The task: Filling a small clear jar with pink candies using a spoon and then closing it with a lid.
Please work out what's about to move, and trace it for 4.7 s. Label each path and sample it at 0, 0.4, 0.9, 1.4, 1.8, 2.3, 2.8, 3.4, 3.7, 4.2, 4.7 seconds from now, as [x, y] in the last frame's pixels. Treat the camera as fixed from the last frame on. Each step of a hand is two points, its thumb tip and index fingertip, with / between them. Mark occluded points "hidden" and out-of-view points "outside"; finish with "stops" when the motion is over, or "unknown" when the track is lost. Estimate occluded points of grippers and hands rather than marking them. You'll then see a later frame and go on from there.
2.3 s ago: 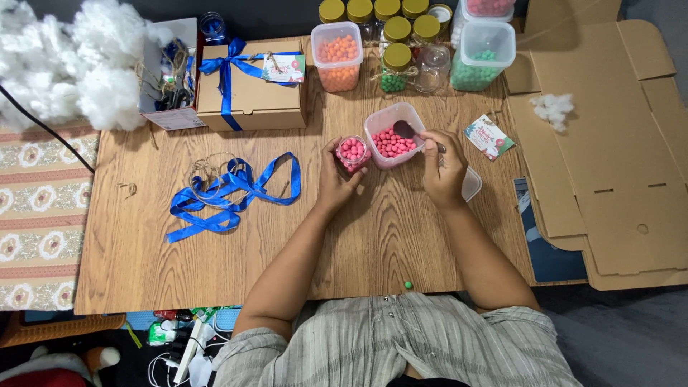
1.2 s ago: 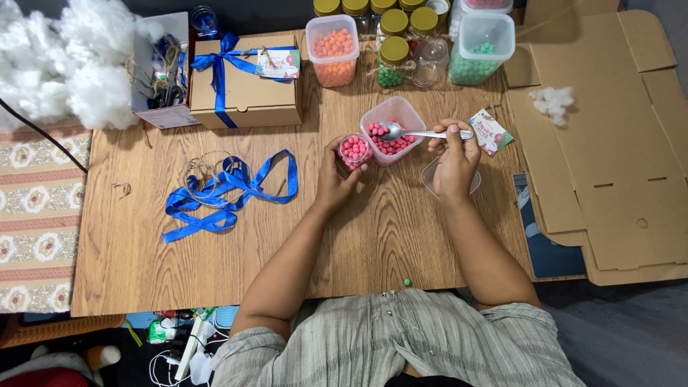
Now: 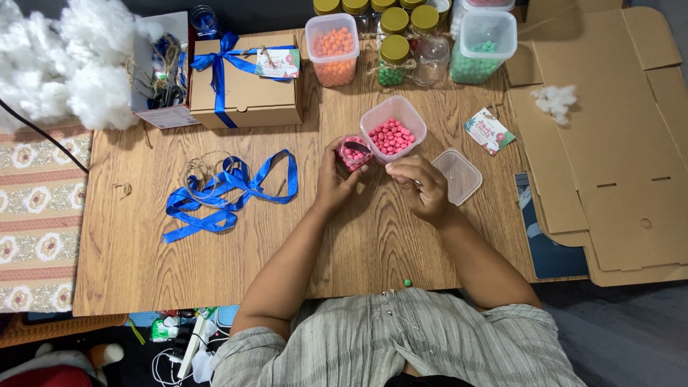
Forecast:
metal spoon: [381, 160] [388, 154] [409, 144] [410, 138] [418, 132] [417, 132] [419, 130] [416, 131] [406, 143] [413, 135] [416, 133]
right hand: [399, 175]/[389, 171] [406, 171]/[395, 167] [416, 140]/[408, 139] [435, 129]/[426, 130] [450, 125]/[439, 125] [447, 127]/[438, 126] [447, 127]/[437, 126] [445, 128]/[436, 127] [417, 139]/[410, 140] [443, 128]/[435, 127] [451, 128]/[444, 125]

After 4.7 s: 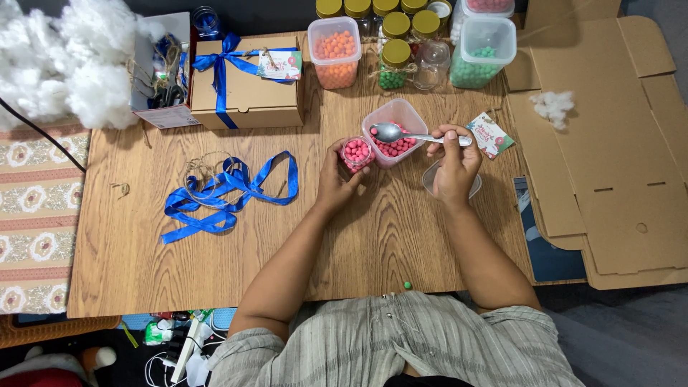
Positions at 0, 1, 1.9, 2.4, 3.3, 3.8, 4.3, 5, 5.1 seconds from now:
metal spoon: [417, 137] [468, 116] [487, 136] stops
small clear jar of pink candies: [356, 155] [348, 148] [348, 146] [340, 141] stops
square plastic container of pink candies: [394, 131] [394, 131] [394, 131] [394, 131] [395, 153] [395, 156] [398, 177] [406, 200] [406, 199]
translucent square plastic lid: [453, 180] [453, 180] [448, 176] [434, 186] [409, 149] [397, 147] [401, 170] [410, 196] [410, 196]
left hand: [370, 170]/[348, 139] [359, 165]/[328, 131] [361, 163]/[330, 134] [350, 157]/[317, 133] [387, 186]/[379, 167] [383, 181]/[383, 156] [377, 179]/[375, 161] [382, 190]/[377, 164] [381, 190]/[376, 164]
right hand: [452, 131]/[444, 129] [473, 133]/[466, 123] [441, 194]/[450, 164] [412, 206]/[425, 164] [431, 138]/[424, 120] [425, 139]/[412, 120] [428, 166]/[419, 147] [410, 166]/[408, 173] [409, 167]/[408, 175]

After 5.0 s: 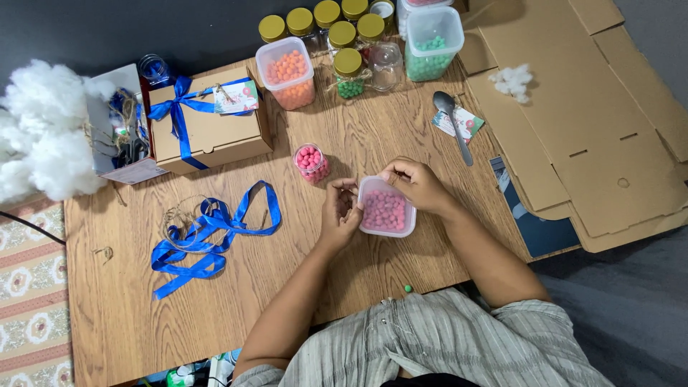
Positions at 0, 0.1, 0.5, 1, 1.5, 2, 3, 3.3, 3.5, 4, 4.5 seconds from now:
square plastic container of pink candies: [386, 207] [386, 207] [385, 209] [381, 203] [375, 196] [371, 185] [371, 169] [392, 153] [424, 100] [442, 16] [446, 9]
translucent square plastic lid: [387, 206] [387, 206] [386, 208] [381, 202] [375, 194] [369, 182] [371, 165] [395, 142] [435, 89] outside outside
left hand: [360, 203]/[350, 178] [359, 203]/[349, 178] [358, 202]/[347, 180] [355, 205]/[357, 184] [347, 201]/[357, 195] [366, 206]/[347, 177] [343, 194]/[326, 164] [296, 183]/[277, 173] [291, 176]/[276, 165] [294, 173]/[284, 162] [296, 174]/[288, 162]
right hand: [383, 174]/[383, 181] [382, 174]/[383, 182] [382, 176]/[385, 182] [394, 175]/[390, 184] [396, 165]/[387, 160] [386, 183]/[389, 156] [371, 198]/[370, 176] [406, 169]/[401, 153] [435, 124]/[441, 102] [447, 24]/outside [435, 62]/[467, 16]

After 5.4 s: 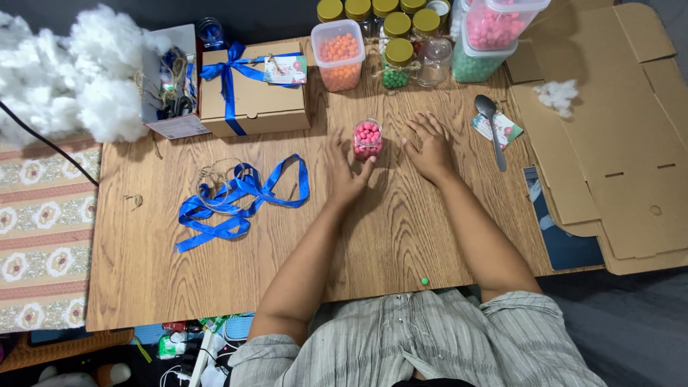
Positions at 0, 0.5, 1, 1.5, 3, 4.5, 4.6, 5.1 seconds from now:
gold jar lid with white inside: [437, 8] [437, 8] [437, 8] [437, 8] [437, 8] hidden hidden outside
left hand: [376, 159]/[343, 128] [380, 160]/[355, 130] [377, 160]/[349, 126] [361, 164]/[348, 132] [284, 19]/[266, 24] [328, 121]/[329, 109] stops
right hand: [404, 141]/[407, 123] [409, 143]/[405, 126] [408, 139]/[406, 123] [408, 137]/[405, 123] [410, 135]/[408, 121] outside outside outside

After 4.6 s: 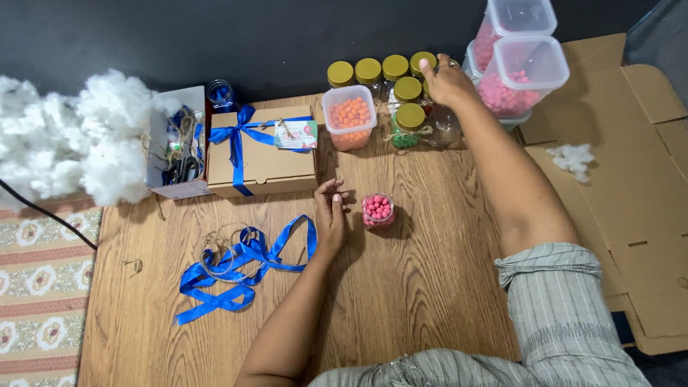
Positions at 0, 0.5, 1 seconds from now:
gold jar lid with white inside: hidden [457, 52] [420, 139]
left hand: [336, 196]/[336, 182] [337, 197]/[336, 183] [366, 218]/[355, 190]
right hand: [423, 58]/[442, 54] [424, 54]/[448, 46] [426, 154]/[429, 136]

